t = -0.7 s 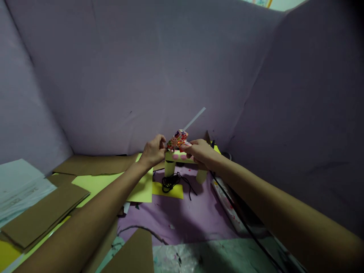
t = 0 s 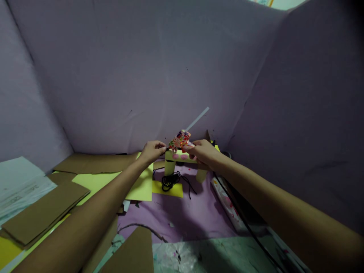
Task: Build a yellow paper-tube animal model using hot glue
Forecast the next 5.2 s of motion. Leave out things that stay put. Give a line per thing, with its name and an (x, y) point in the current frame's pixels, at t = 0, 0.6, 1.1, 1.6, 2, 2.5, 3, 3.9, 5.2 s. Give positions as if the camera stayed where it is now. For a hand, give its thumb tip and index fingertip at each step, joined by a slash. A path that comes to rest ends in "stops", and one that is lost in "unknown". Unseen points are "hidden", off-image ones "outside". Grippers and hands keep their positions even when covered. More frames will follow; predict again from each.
right hand: (183, 149)/(189, 155) (184, 147)/(189, 154) (180, 146)/(185, 152) (181, 147)/(184, 152) (183, 142)/(188, 148) (183, 146)/(186, 149) (185, 149)/(187, 147) (183, 153)/(185, 149) (183, 153)/(184, 150)

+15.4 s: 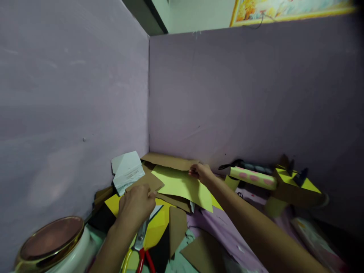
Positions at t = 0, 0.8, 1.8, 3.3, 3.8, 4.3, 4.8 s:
scissors with red and yellow handles: (140, 244) (140, 244) (140, 244) (136, 246) outside outside outside
left hand: (155, 192)/(152, 198) outside outside (141, 257)/(133, 247) outside outside outside
right hand: (190, 159)/(190, 160) outside outside outside outside outside outside

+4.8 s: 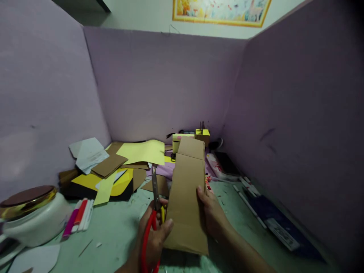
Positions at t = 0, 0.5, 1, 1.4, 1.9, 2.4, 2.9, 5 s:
long creased brown cardboard sheet: (187, 196) (189, 194) (188, 209) (180, 228) (197, 247) (195, 249) (188, 238) (170, 197)
scissors with red and yellow handles: (156, 210) (157, 206) (142, 199) (137, 192) (148, 204) (147, 206) (138, 190) (134, 187)
left hand: (173, 216)/(166, 203) (173, 215)/(165, 203) (160, 198)/(152, 194) (155, 193)/(149, 185) (157, 203)/(156, 198) (156, 201)/(155, 196) (156, 193)/(146, 188) (148, 186)/(143, 182)
right hand: (198, 186)/(191, 179) (200, 184)/(192, 181) (195, 192)/(185, 187) (183, 213)/(170, 212) (185, 211)/(180, 213) (185, 209)/(181, 212) (185, 209)/(178, 210) (184, 221)/(179, 210)

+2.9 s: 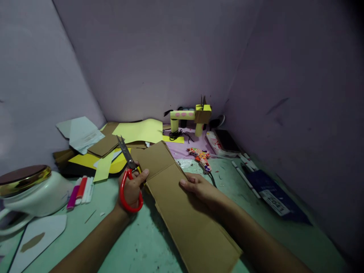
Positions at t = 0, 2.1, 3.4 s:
long creased brown cardboard sheet: (182, 206) (164, 172) (158, 161)
scissors with red and yellow handles: (131, 167) (126, 165) (97, 164)
left hand: (150, 169)/(141, 164) (141, 162)/(137, 159) (118, 157)/(112, 151)
right hand: (179, 183)/(172, 183) (178, 193)/(173, 184) (188, 175)/(184, 158)

